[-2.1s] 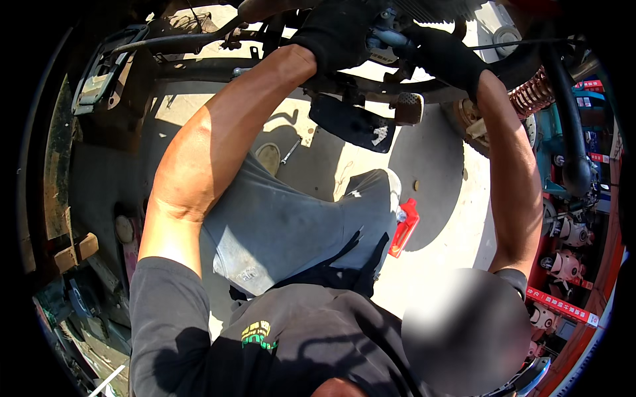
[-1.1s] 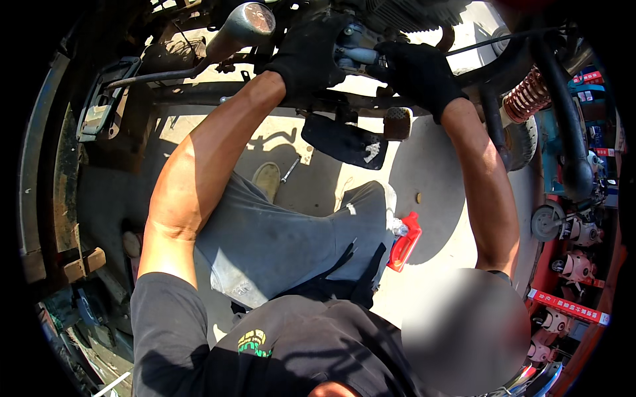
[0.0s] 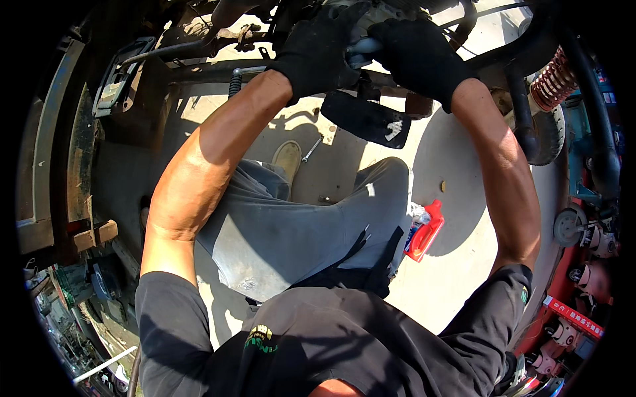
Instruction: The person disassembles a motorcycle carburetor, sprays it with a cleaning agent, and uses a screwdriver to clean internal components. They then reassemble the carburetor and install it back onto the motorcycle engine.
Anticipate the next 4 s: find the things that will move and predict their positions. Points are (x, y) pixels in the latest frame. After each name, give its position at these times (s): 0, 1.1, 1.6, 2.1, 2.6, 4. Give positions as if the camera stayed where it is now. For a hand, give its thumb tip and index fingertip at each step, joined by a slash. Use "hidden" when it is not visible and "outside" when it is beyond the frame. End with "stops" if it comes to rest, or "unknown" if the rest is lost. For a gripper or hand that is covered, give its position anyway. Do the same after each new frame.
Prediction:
grey metal carburetor: (360, 49) (364, 83) (376, 100) (373, 119) (375, 129) (398, 137)
left hand: (359, 60)/(362, 18) (383, 110)/(384, 73) (376, 134)/(396, 94) (369, 151)/(383, 105) (369, 151)/(386, 106) (410, 163)/(422, 151)
right hand: (384, 52)/(373, 37) (407, 94)/(393, 70) (422, 120)/(417, 100) (416, 127)/(425, 107) (411, 134)/(428, 120) (439, 178)/(441, 167)

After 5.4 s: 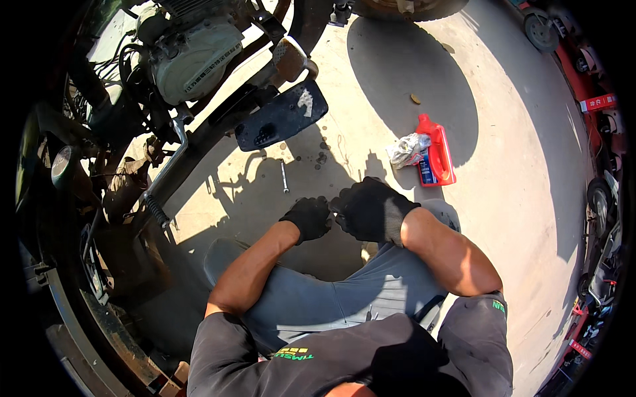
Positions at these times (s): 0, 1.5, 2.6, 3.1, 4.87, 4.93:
left hand: (328, 219)/(329, 205) (444, 304)/(415, 315) (582, 326)/(581, 328) (579, 329)/(577, 330) (587, 336)/(587, 334) (586, 335)/(586, 333)
right hand: (347, 217)/(343, 211) (438, 389)/(433, 390) outside (541, 388)/(540, 386) (556, 370)/(556, 369) (559, 367)/(559, 366)

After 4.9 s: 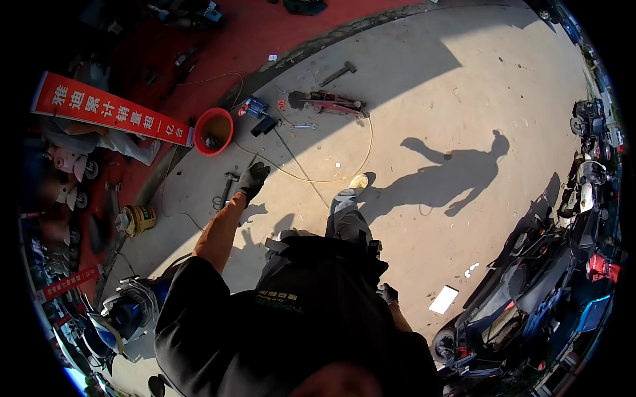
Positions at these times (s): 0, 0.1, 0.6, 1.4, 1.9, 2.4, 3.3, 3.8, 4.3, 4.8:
aerosol cleaner can with red straw: hidden hidden outside outside outside outside outside outside (460, 69) (461, 209)
left hand: (262, 172)/(258, 172) (262, 172)/(256, 176) (315, 114)/(309, 122) (303, 30)/(305, 31) outside/(276, 2) outside outside outside (463, 66)/(467, 76) (479, 170)/(478, 172)
right hand: (374, 274)/(370, 275) (387, 244)/(383, 246) (436, 61)/(433, 63) outside outside outside outside outside (457, 58)/(455, 64) (470, 193)/(456, 215)

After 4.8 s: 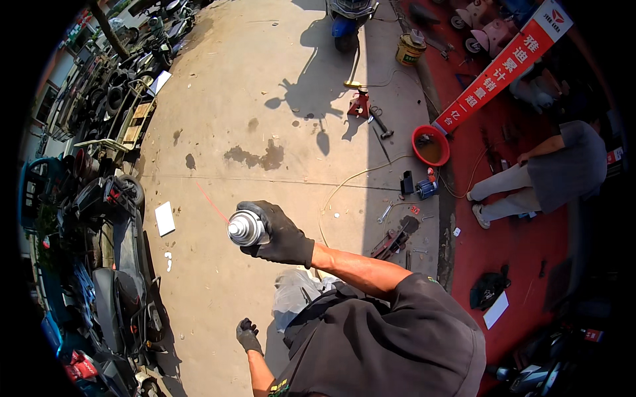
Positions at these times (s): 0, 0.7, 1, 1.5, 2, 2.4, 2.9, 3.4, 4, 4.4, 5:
aerosol cleaner can with red straw: (248, 227) (238, 68) (214, 31) outside outside outside outside outside outside outside outside
left hand: (250, 320)/(249, 318) (167, 117)/(167, 117) (174, 115)/(175, 117) (175, 61)/(176, 63) (186, 16)/(186, 18) (195, 12)/(195, 14) outside outside outside outside outside
right hand: (255, 247)/(251, 210) (236, 61)/(242, 60) (214, 24)/(218, 25) (228, 1)/outside outside outside outside outside outside outside outside

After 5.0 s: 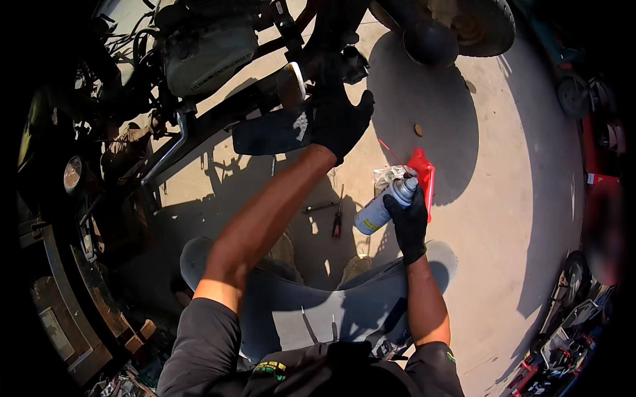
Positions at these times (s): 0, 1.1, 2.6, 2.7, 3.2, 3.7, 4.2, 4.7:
grey metal carburetor: (352, 66) (294, 145) (230, 118) (231, 118) (238, 121) (242, 125) stops
aerosol cleaner can with red straw: (384, 207) (385, 187) (307, 176) (305, 177) (312, 170) (317, 162) stops
left hand: (367, 97)/(334, 57) (276, 158)/(269, 120) (227, 118)/(225, 92) (230, 120)/(225, 94) (236, 127)/(230, 100) (236, 130)/(231, 100) (241, 134)/(234, 102) (240, 135)/(234, 101)
right hand: (386, 201)/(402, 180) (386, 176)/(413, 132) (294, 189)/(289, 143) (294, 192)/(288, 143) (298, 183)/(302, 139) (304, 173)/(307, 131) stops

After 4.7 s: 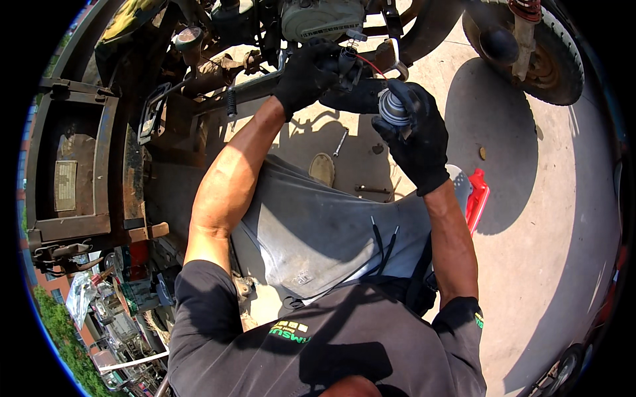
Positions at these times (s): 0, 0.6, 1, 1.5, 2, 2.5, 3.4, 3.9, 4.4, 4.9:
grey metal carburetor: (344, 66) (345, 68) (341, 80) (342, 81) (342, 81) (345, 83) (361, 74) (366, 72) (375, 67) (376, 57)
aerosol cleaner can with red straw: (396, 111) (397, 112) (406, 149) (389, 141) (391, 138) (391, 140) (407, 167) (403, 165) (410, 162) (409, 148)
left hand: (334, 79)/(338, 51) (334, 80)/(338, 52) (320, 72)/(337, 60) (321, 66)/(341, 59) (322, 64)/(341, 57) (326, 70)/(340, 67) (356, 82)/(352, 62) (362, 92)/(358, 72) (377, 85)/(356, 56) (379, 79)/(356, 50)
right hand: (378, 119)/(393, 83) (379, 121)/(396, 84) (390, 152)/(421, 112) (371, 154)/(397, 115) (370, 151)/(404, 111) (374, 152)/(399, 113) (406, 164)/(434, 127) (404, 156)/(435, 122) (416, 149)/(446, 120) (394, 151)/(409, 107)

